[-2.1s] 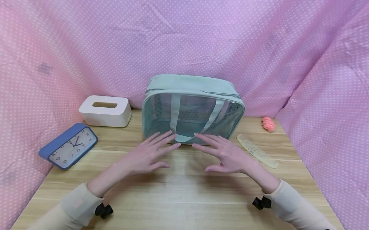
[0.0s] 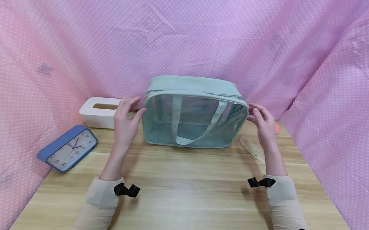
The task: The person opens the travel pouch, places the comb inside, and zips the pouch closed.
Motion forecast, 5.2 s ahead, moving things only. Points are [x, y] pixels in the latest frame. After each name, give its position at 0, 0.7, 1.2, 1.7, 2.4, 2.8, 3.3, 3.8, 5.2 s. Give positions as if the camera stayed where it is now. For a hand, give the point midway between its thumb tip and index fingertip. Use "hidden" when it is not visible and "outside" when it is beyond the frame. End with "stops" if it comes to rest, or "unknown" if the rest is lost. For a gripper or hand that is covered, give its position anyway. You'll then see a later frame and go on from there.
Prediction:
left hand: [140, 103] [145, 110] stops
right hand: [251, 107] [241, 114] [238, 115] [236, 116] [237, 118] [240, 118] [244, 115] [247, 104] [220, 86]

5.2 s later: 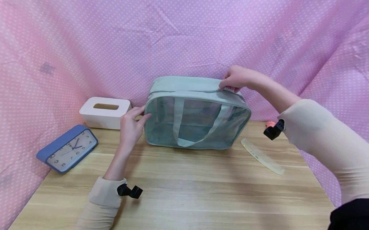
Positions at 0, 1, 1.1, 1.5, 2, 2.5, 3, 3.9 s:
right hand: [224, 88] [192, 81] [188, 81] [179, 81] [170, 82] [165, 83] [162, 79] [197, 69]

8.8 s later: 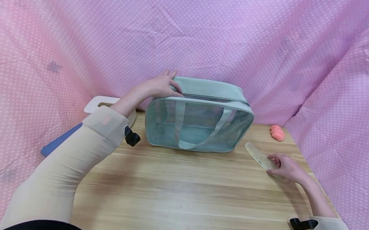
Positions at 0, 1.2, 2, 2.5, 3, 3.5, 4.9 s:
cream plastic comb: [264, 162] [276, 144] [287, 107] [276, 84] [256, 72] [234, 74] [211, 98]
right hand: [268, 167] [284, 152] [295, 111] [284, 88] [265, 75] [239, 76] [218, 97]

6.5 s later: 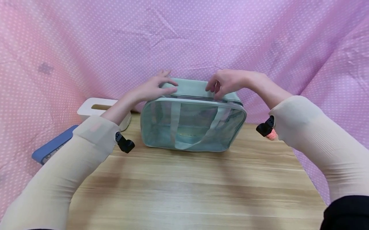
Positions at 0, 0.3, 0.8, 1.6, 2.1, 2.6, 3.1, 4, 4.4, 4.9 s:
left hand: [174, 87] [163, 79] [148, 95] [147, 104] stops
right hand: [211, 94] [211, 93] [208, 90] [200, 79] [181, 75] [157, 82] [151, 90] [154, 90] [159, 88] [164, 86]

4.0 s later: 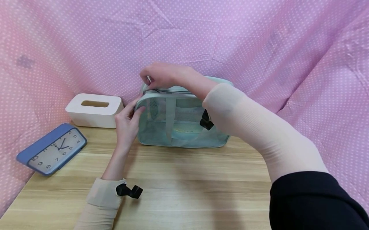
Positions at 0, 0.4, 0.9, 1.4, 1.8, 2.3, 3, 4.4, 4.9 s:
left hand: [141, 101] [140, 101] [141, 102] [140, 102] [140, 102] [139, 104] [139, 105] [150, 94] [150, 92]
right hand: [148, 85] [153, 83] [158, 81] [163, 84] [161, 77] [166, 82] [165, 77] [166, 81] [165, 78]

